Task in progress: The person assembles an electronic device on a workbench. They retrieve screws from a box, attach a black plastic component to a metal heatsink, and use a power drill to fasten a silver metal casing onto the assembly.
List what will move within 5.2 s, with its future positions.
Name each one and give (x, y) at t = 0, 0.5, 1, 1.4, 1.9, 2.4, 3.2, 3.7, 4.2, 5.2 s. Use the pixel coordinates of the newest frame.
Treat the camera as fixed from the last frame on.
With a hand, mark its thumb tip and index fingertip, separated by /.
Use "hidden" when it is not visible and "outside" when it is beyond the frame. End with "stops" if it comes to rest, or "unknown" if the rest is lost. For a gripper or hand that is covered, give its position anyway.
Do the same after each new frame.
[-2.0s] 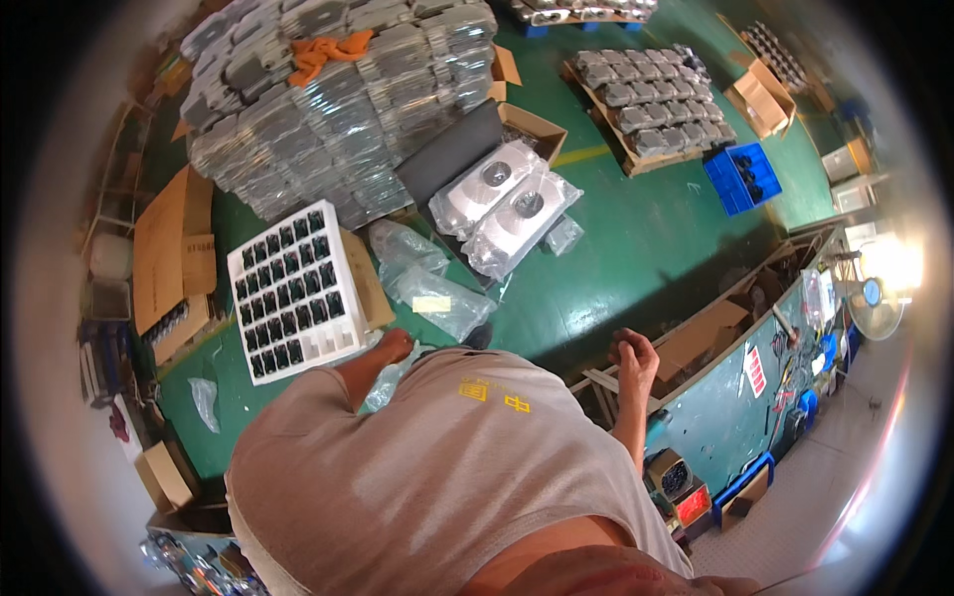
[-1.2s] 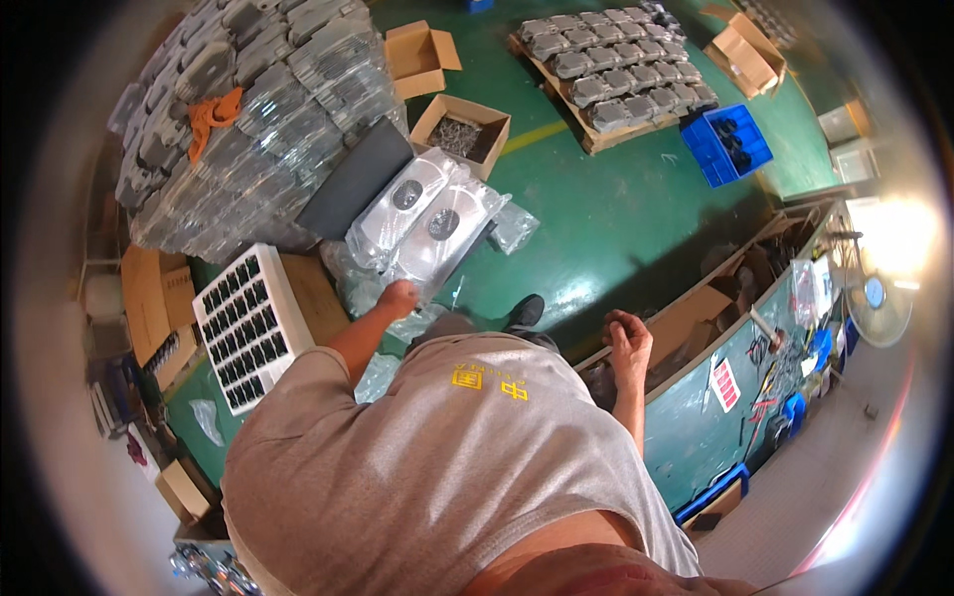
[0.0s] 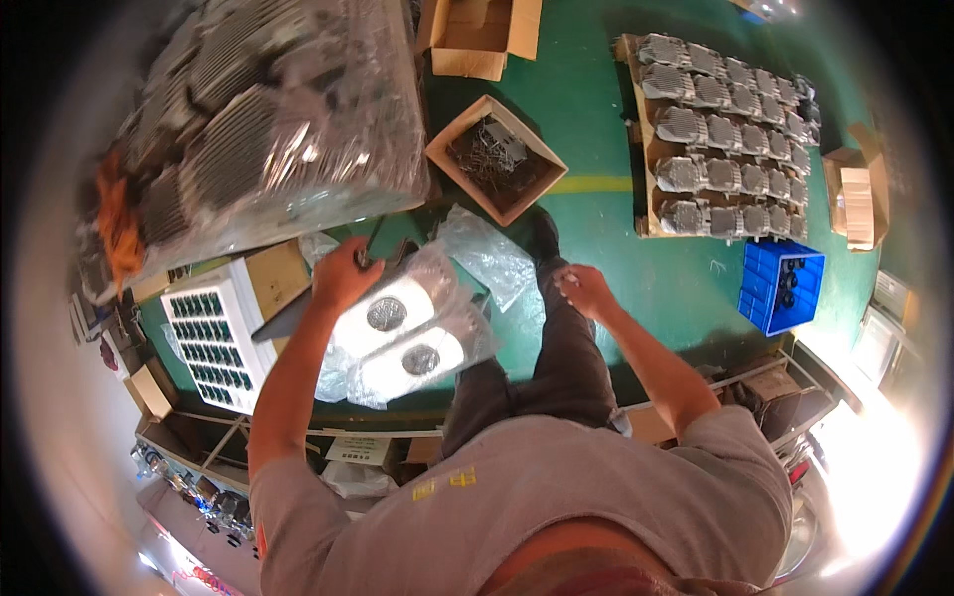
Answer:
cardboard box of metal fasteners: (496, 158) (496, 158) (496, 158) (496, 158) (496, 158) (496, 158) (496, 158) (496, 158) (496, 158) (519, 172)
left hand: (380, 263)/(365, 241) (371, 279)/(358, 256) (375, 280)/(360, 263) (379, 271)/(364, 253) (383, 275)/(364, 255) (381, 270)/(363, 253) (382, 273)/(362, 260) (381, 279)/(360, 266) (373, 287)/(352, 274) (371, 274)/(358, 255)
right hand: (562, 282)/(558, 279) (500, 131)/(503, 119) (480, 133)/(483, 124) (473, 137)/(469, 129) (476, 149)/(473, 148) (486, 170)/(492, 170) (496, 178)/(497, 176) (492, 178)/(495, 178) (509, 180)/(512, 182) (567, 210)/(565, 208)

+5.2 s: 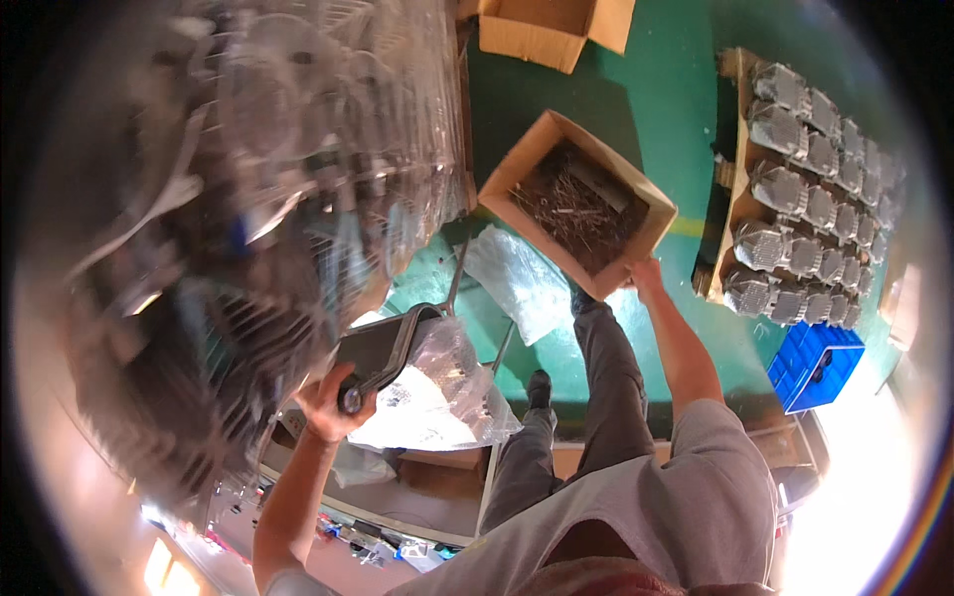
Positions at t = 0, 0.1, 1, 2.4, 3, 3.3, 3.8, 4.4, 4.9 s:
cardboard box of metal fasteners: (575, 203) (598, 229) outside outside outside outside outside stops
left hand: (367, 390)/(349, 368) (372, 386)/(354, 369) (367, 327)/(336, 294) (666, 558)/(671, 551) (596, 585)/(595, 581) stops
right hand: (624, 261)/(622, 256) (643, 283)/(641, 279) (689, 500)/(688, 490) (549, 587)/(551, 579) (510, 581)/(512, 575) (506, 585)/(505, 574) (527, 577)/(523, 572) (530, 575)/(528, 570) (546, 577)/(545, 569)

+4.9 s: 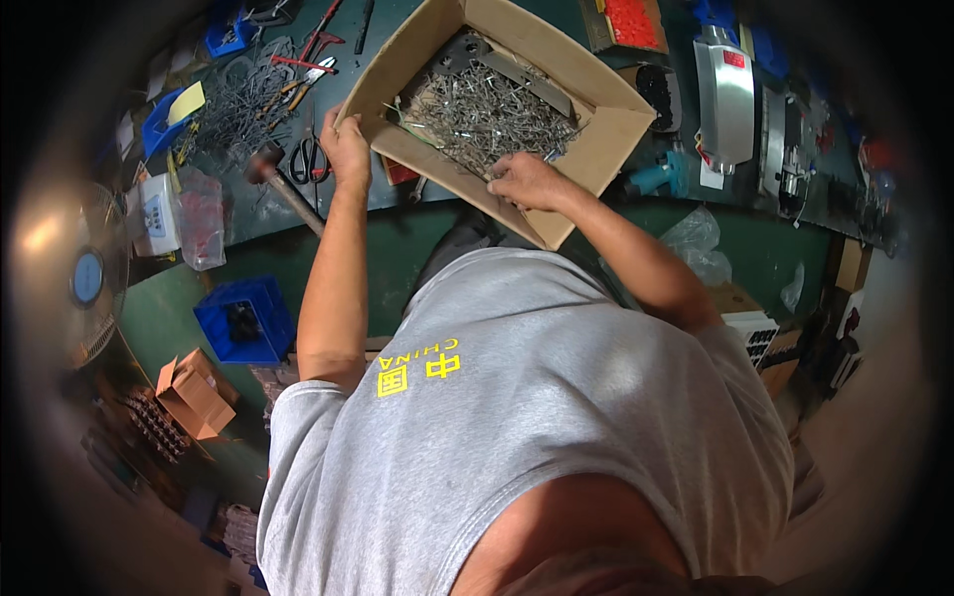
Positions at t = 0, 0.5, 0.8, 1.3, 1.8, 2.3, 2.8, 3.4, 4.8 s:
rectangular gray metal plate: (529, 80) (529, 80) (529, 80) (529, 80) (529, 80) (529, 80) (525, 78) (546, 62) (546, 62)
right hand: (496, 188)/(499, 181) (501, 163)/(503, 170) (496, 154)/(503, 166) (554, 104)/(552, 118) (565, 110)/(561, 123) (441, 92)/(431, 82) (508, 105)/(491, 80) (532, 99)/(539, 100) (510, 148)/(517, 116)

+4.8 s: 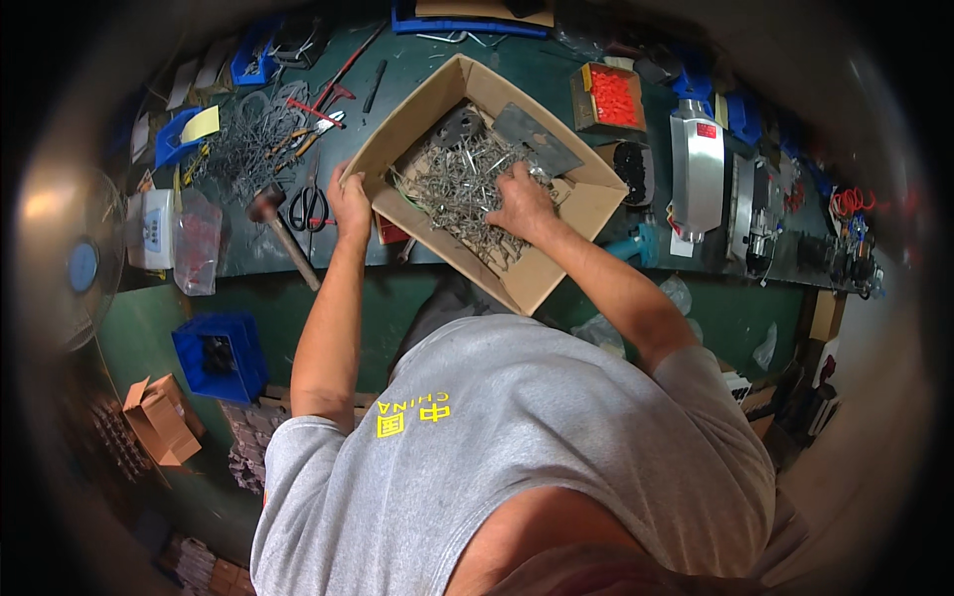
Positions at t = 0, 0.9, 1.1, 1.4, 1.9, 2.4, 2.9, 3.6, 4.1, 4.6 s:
dark rounded metal plate: (459, 127) (459, 127) (459, 127) (459, 127) (459, 127) (459, 127) (454, 131) (471, 110) (515, 112) hidden
left hand: (357, 175)/(359, 162) (357, 175)/(359, 165) (358, 176)/(361, 164) (360, 176)/(363, 164) (362, 174)/(360, 160) (386, 152)/(374, 142) (384, 152)/(374, 139) (385, 148)/(380, 137) stops
right hand: (494, 218)/(503, 188) (461, 184)/(471, 152) (446, 177)/(454, 135) (449, 192)/(462, 149) (459, 191)/(459, 147) (460, 187)/(470, 137) (465, 187)/(466, 123) (487, 164)/(491, 108) (519, 172)/(532, 116) (508, 181)/(506, 131)

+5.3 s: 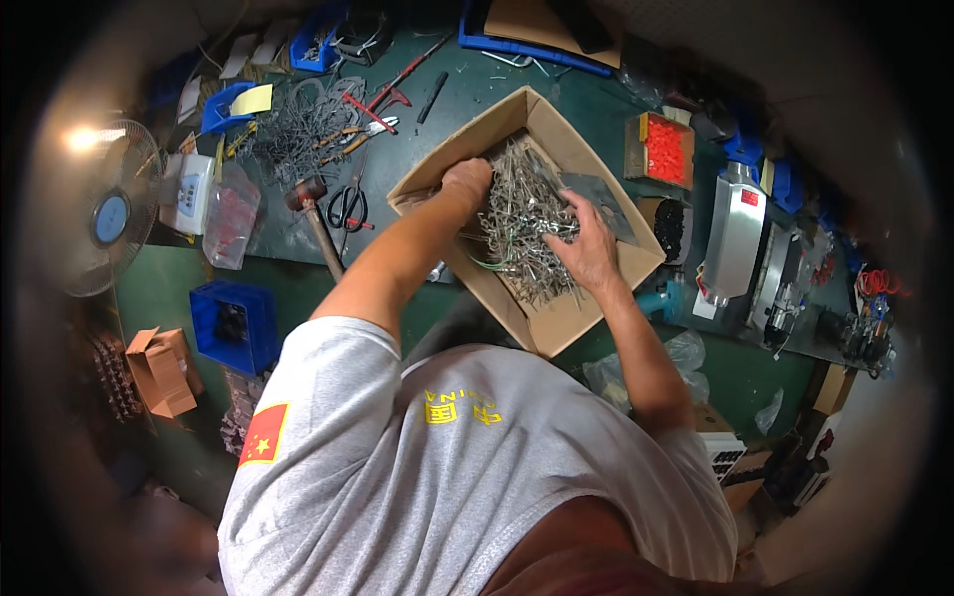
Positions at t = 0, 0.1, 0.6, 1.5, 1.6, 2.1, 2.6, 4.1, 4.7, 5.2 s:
thin metal wire clip: hidden hidden (475, 155) (520, 193) (559, 213) (710, 386) (755, 391) (814, 234) (817, 231) (809, 264)
left hand: (474, 184)/(474, 181) (477, 180)/(474, 179) (465, 170)/(457, 164) (512, 184)/(516, 185) (559, 218)/(560, 220) (705, 374)/(699, 379) (748, 381)/(738, 387) (764, 317)/(760, 316) (765, 312)/(761, 311) (809, 284)/(808, 269)
right hand: (551, 236)/(565, 190) (551, 236)/(566, 191) (552, 238)/(568, 192) (565, 254)/(563, 225) (609, 269)/(599, 248) (728, 395)/(725, 388) (767, 401)/(765, 393) (816, 232)/(811, 234) (817, 234)/(812, 230) (809, 265)/(811, 259)

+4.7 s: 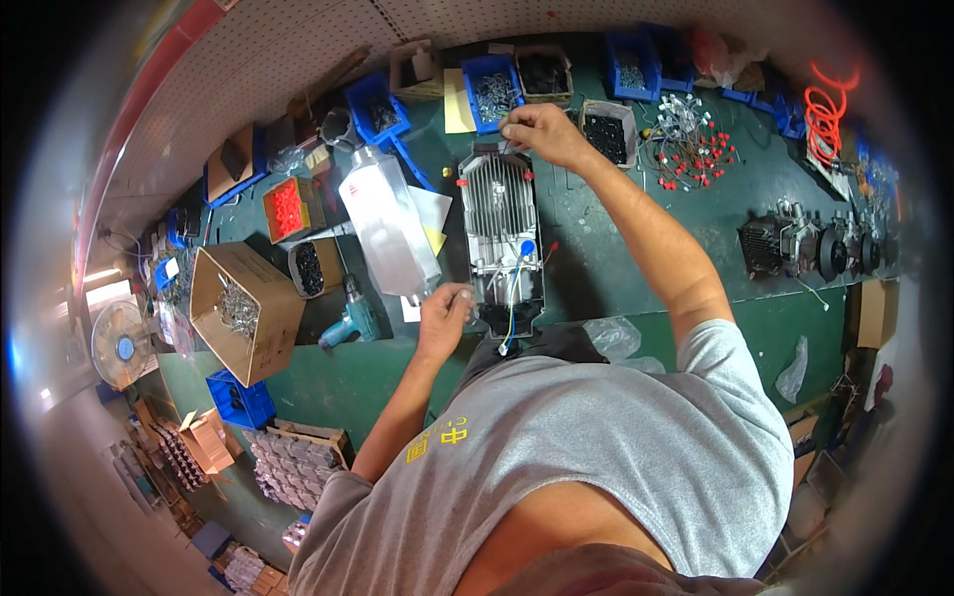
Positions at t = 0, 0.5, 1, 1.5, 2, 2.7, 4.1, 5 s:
thin metal wire clip: (499, 127) (489, 189) (500, 187) (498, 187) (498, 188) (499, 197) hidden hidden
left hand: (466, 292)/(472, 291) (485, 223)/(476, 200) (506, 239)/(503, 230) (506, 242)/(503, 234) (506, 241)/(505, 233) (485, 241)/(500, 232) (436, 332)/(439, 323) (416, 331)/(417, 324)
right hand: (505, 131)/(502, 132) (503, 188)/(496, 177) (517, 187)/(504, 178) (512, 188)/(503, 185) (513, 189)/(504, 186) (524, 224)/(527, 211) (530, 236)/(549, 216) (526, 232)/(550, 210)

